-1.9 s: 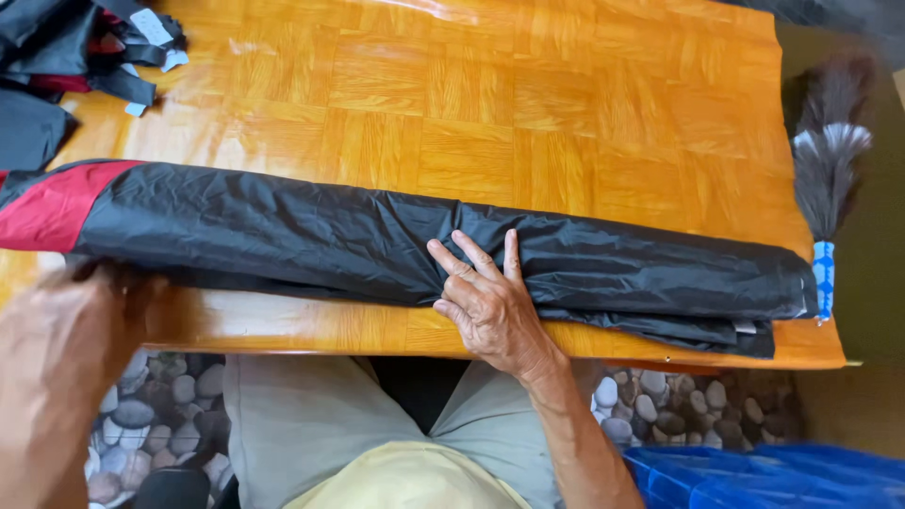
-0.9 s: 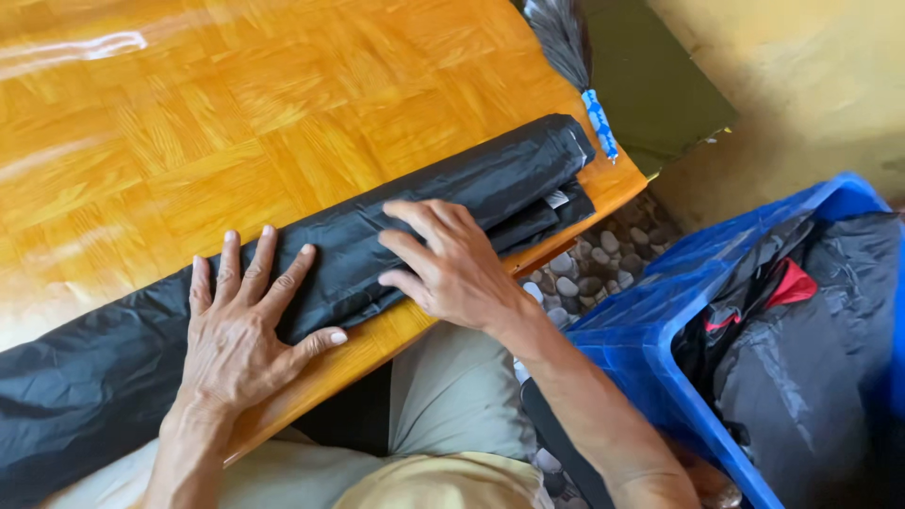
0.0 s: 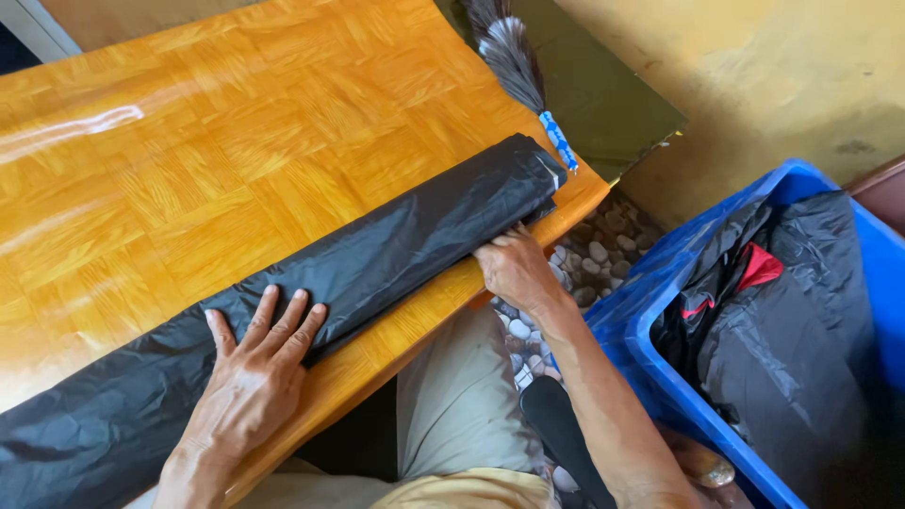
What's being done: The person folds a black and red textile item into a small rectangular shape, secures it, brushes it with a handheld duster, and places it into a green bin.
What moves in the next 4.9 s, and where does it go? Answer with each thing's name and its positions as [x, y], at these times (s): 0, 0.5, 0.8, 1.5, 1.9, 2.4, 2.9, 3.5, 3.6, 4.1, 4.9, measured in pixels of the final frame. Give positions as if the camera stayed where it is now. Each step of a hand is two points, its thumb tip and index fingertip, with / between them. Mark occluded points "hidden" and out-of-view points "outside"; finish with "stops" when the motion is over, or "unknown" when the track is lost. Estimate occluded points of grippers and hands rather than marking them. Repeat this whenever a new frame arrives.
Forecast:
black and red folded textile cover: [276, 322] [243, 352] [247, 335] [209, 374] [189, 384] [219, 374] [223, 367] [207, 369] [195, 374] [227, 338] [198, 363]
left hand: [289, 361]/[319, 308] [310, 369]/[329, 316] [312, 368]/[329, 315] [310, 347]/[267, 294] [303, 348]/[257, 297] [124, 382]/[28, 376] [20, 431]/outside [4, 437]/outside [6, 429]/outside [269, 322]/[242, 259] [277, 334]/[229, 277]
right hand: [475, 252]/[479, 267] [389, 234]/[394, 206] [335, 267]/[339, 203] [423, 206]/[440, 158] [274, 319]/[245, 258] [262, 344]/[245, 283] [258, 351]/[246, 283] [258, 349]/[238, 280] [259, 346]/[241, 275] [265, 325]/[226, 271] [413, 229]/[413, 175]

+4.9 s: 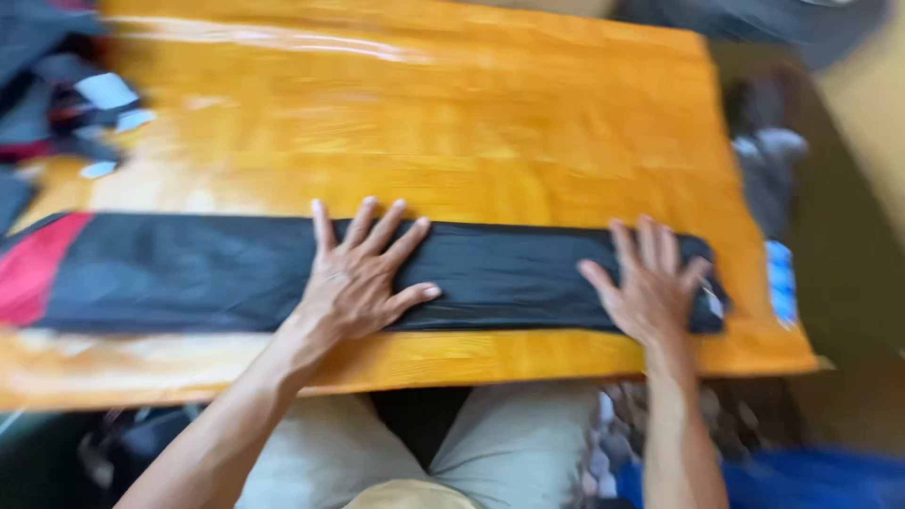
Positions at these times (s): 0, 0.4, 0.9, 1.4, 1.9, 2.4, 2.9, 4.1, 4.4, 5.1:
black and red folded textile cover: [361, 273] [368, 277] [378, 277] [413, 265] [441, 264] [438, 264] [426, 269] [398, 274] [381, 278] [373, 275]
left hand: [435, 291]/[427, 222] [211, 241]/[129, 189] [321, 239]/[258, 172] [596, 298]/[638, 247] [601, 305]/[635, 262] [608, 303]/[648, 260] [595, 302]/[643, 274] [607, 318]/[632, 258] [608, 243]/[613, 212] [594, 246]/[606, 220]
right hand: [585, 270]/[614, 223] [573, 261]/[609, 218] [581, 266]/[624, 219] [587, 276]/[628, 221] [726, 354]/[725, 344] [678, 290]/[664, 304] [650, 261]/[690, 257] [626, 291]/[639, 281] [627, 307]/[632, 241] [614, 213]/[607, 206]

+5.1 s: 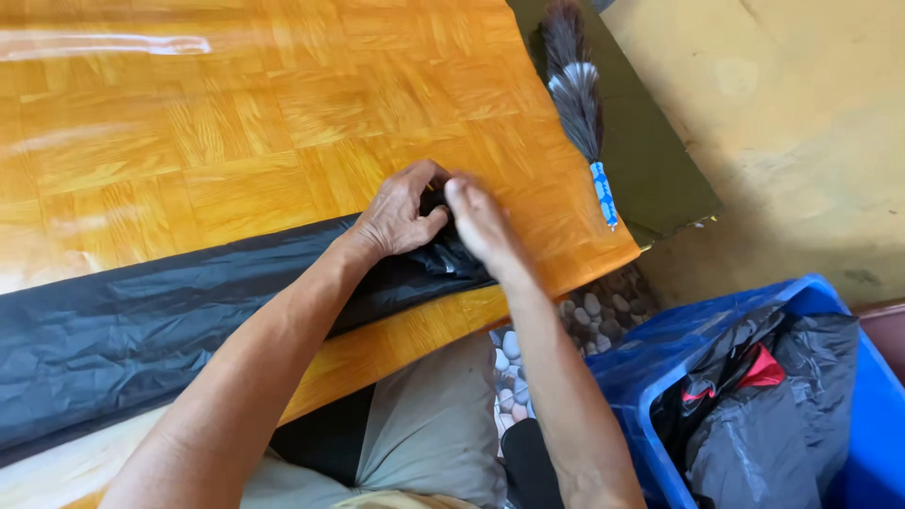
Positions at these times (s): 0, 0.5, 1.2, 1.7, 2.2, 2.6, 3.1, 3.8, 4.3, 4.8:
black and red folded textile cover: [219, 308] [108, 328] [115, 351] [189, 318] [201, 318] [189, 322] [175, 323] [146, 337] [98, 356] [126, 341]
left hand: [448, 211]/[452, 183] [396, 234]/[392, 185] [106, 333]/outside [395, 273]/[405, 209] [410, 270]/[430, 219] [408, 271]/[427, 224] [420, 291]/[423, 224] [412, 302]/[399, 197] [367, 221]/[356, 183] [348, 221]/[354, 191]
right hand: [454, 175]/[451, 169] [423, 209]/[430, 180] [418, 217]/[429, 180] [423, 215]/[426, 181] [435, 221]/[452, 170] [468, 231]/[505, 200] [464, 241]/[519, 210] [429, 257]/[458, 229] [387, 294]/[373, 253] [430, 306]/[390, 240]

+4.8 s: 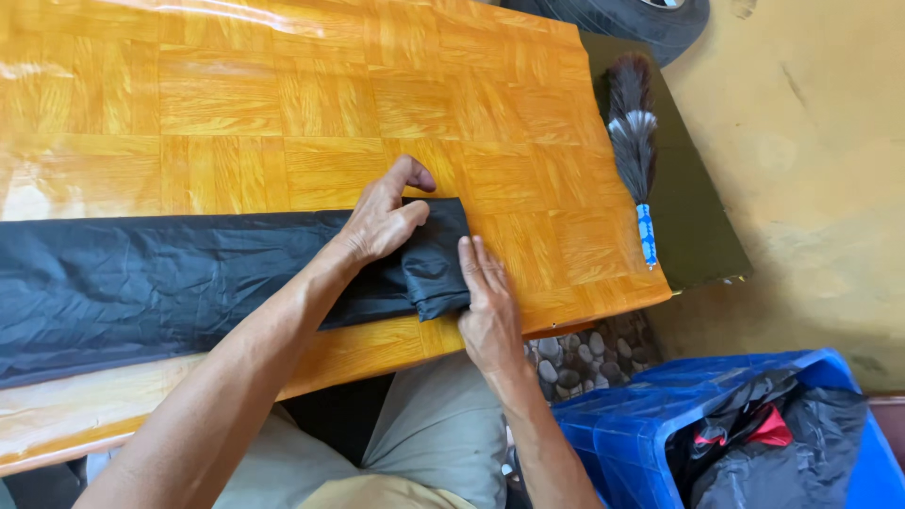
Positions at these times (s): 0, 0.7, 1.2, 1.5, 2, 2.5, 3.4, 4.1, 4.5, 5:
black and red folded textile cover: [212, 280] [201, 280] [151, 297] [127, 305] [147, 313] [236, 271] [257, 268] [247, 267] [241, 269] [250, 270]
left hand: [426, 212]/[434, 186] [420, 191]/[429, 180] [379, 213]/[367, 207] [357, 297]/[335, 235] [221, 276]/[124, 221] [302, 256]/[247, 183] [443, 269]/[449, 222] [445, 288]/[448, 220] [434, 294]/[440, 220] [435, 292]/[438, 221]
right hand: [478, 305]/[458, 236] [415, 227]/[437, 202] [395, 238]/[429, 200] [387, 238]/[407, 195] [369, 235]/[401, 195] [424, 231]/[453, 187] [461, 231]/[480, 202] [437, 247]/[473, 200] [430, 244]/[466, 202] [429, 244]/[462, 203]

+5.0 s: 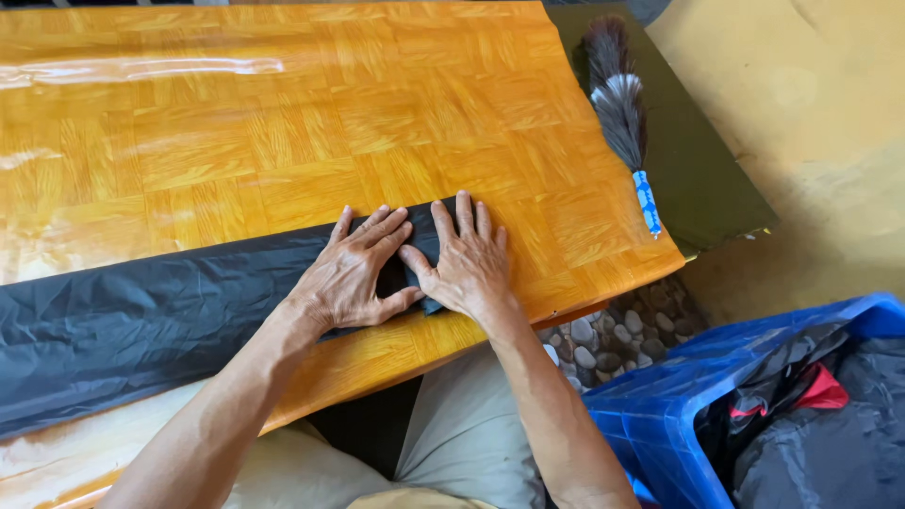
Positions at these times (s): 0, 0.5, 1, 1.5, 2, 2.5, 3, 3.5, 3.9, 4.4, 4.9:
black and red folded textile cover: [233, 304] [215, 309] [201, 317] [200, 309] [222, 306] [192, 313] [124, 331] [114, 340] [112, 341] [125, 337] [125, 339]
left hand: [417, 297]/[412, 226] [418, 301]/[407, 228] [267, 290]/[197, 236] [329, 286]/[339, 224] [371, 278]/[406, 240] [369, 282]/[397, 252] [365, 289]/[358, 216] [323, 219]/[302, 171] [276, 208]/[254, 157] [298, 274]/[292, 233] [313, 294]/[290, 238]
right hand: [404, 251]/[435, 204] [401, 255]/[426, 202] [399, 250]/[408, 210] [400, 252]/[409, 210] [410, 254]/[414, 203] [472, 237]/[485, 217] [380, 301]/[362, 229] [366, 364]/[316, 274] [300, 249]/[310, 210] [303, 259]/[309, 211] [300, 259]/[344, 215]

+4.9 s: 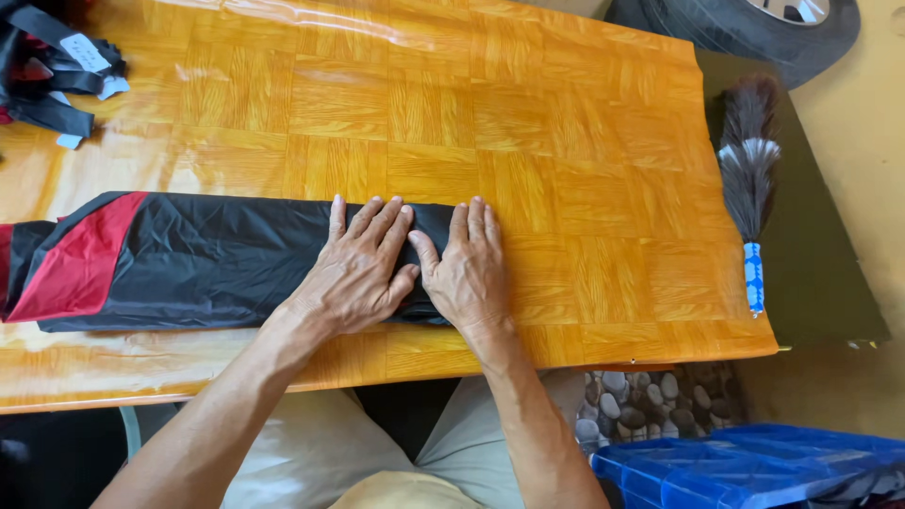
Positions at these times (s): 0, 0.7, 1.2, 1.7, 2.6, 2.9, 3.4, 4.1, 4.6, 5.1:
black and red folded textile cover: [247, 264] [255, 266] [325, 225] [335, 223] [332, 223] [322, 223] [328, 224] [345, 228] [349, 216] [351, 213]
left hand: [416, 273]/[409, 213] [413, 277]/[407, 209] [454, 258]/[465, 184] [450, 253]/[444, 208] [451, 258]/[471, 203] [461, 262]/[470, 204] [471, 265]/[472, 207] [287, 253]/[218, 269] [325, 161]/[263, 180] [306, 196]/[266, 180]
right hand: [412, 236]/[460, 206] [416, 243]/[412, 199] [450, 224]/[450, 201] [457, 230]/[475, 179] [496, 237]/[515, 200] [491, 241]/[508, 205] [460, 204]/[452, 183] [449, 212]/[448, 189] stops

